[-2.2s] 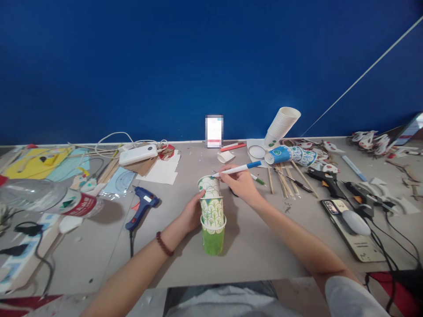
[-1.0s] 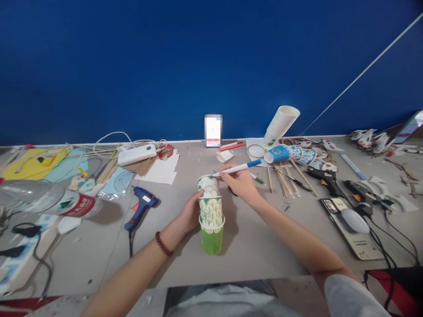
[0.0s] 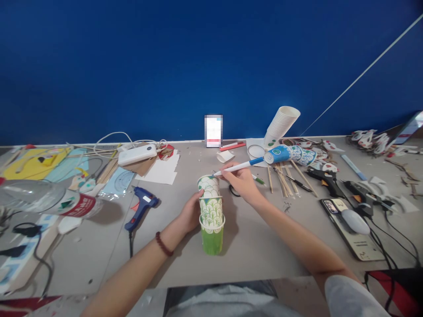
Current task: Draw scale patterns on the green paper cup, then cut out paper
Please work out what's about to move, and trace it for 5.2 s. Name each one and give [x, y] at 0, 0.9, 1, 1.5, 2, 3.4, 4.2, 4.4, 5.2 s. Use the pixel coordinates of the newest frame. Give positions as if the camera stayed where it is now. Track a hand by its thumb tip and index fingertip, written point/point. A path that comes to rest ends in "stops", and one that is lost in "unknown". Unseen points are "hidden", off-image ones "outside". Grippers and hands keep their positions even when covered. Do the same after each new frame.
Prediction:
left hand: [205, 190]/[218, 194] [196, 186]/[216, 189] [195, 184]/[215, 188] [200, 186]/[214, 192] [202, 188]/[215, 191] stops

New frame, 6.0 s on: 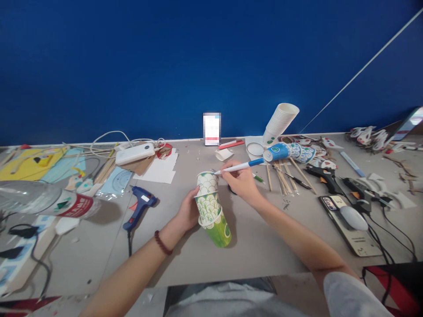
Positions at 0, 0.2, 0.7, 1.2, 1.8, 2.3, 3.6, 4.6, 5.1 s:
green patterned paper cup stack: [211, 211] [211, 211] [205, 213] [207, 212] [207, 212] [207, 212] [206, 212] [212, 209] [219, 210]
white marker with blue tip: [239, 166] [242, 165] [238, 169] [236, 172] [236, 174] [238, 173] [246, 170] [242, 168] [256, 156]
blue marker cap: [256, 162] [260, 159] [259, 164] [255, 169] [255, 172] [257, 170] [269, 174] [257, 175] [269, 163]
right hand: [223, 173]/[222, 173] [225, 169]/[224, 170] [220, 174]/[221, 173] [220, 175]/[216, 175] [221, 176]/[217, 177] [221, 176]/[219, 176] [228, 169]/[226, 165] [226, 167]/[221, 161] [242, 151]/[236, 147]

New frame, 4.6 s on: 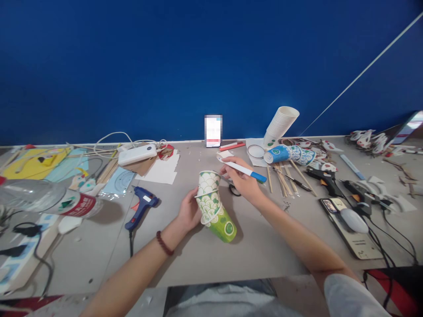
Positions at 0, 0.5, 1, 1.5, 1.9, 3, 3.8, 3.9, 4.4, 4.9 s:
green patterned paper cup stack: [213, 210] [221, 211] [226, 219] stops
white marker with blue tip: [243, 170] [258, 159] [240, 168] [222, 185] [240, 168] [225, 186] [250, 167] [241, 165] [233, 173] [231, 178]
blue marker cap: [258, 177] [270, 165] [242, 181] [215, 205] [210, 198] [207, 197] [251, 184] [250, 184] [247, 183] [244, 181]
left hand: [200, 187]/[212, 186] [206, 189]/[214, 186] [211, 194]/[212, 186] [218, 209]/[215, 211] [212, 202]/[214, 200] [208, 199]/[210, 196] [204, 201]/[210, 201] [205, 199]/[209, 199] [208, 203]/[212, 201] [210, 206]/[215, 203]
right hand: [228, 168]/[223, 163] [243, 153]/[237, 149] [233, 164]/[228, 156] [218, 184]/[216, 179] [235, 161]/[224, 164] [215, 189]/[220, 188] [232, 161]/[232, 165] [233, 168]/[233, 164] [235, 175]/[227, 171] [246, 170]/[241, 167]

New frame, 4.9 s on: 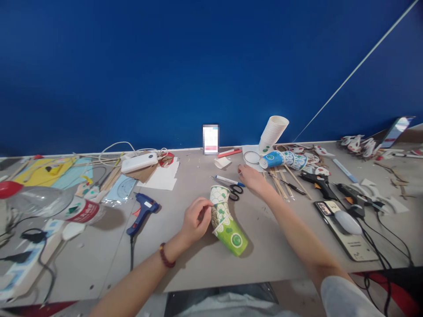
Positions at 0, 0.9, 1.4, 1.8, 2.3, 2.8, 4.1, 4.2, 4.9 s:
white marker with green tip: hidden [247, 172] [241, 178] [259, 235] [343, 277] [244, 170] [233, 179] [233, 178] [224, 184]
green marker cap: hidden hidden [230, 193] [231, 233] [171, 248] [211, 197] [212, 193] stops
left hand: [209, 210]/[213, 207] [211, 213]/[216, 211] [219, 217]/[218, 203] [233, 238]/[229, 236] [179, 252]/[180, 252] [220, 200]/[214, 198] [214, 197]/[215, 197] stops
right hand: [243, 176]/[239, 173] [249, 173]/[247, 172] [238, 176]/[241, 174] [241, 229]/[247, 231] [312, 252]/[295, 253] [240, 182]/[228, 163] [225, 190]/[224, 191] [225, 191]/[225, 192] [224, 189]/[220, 176]

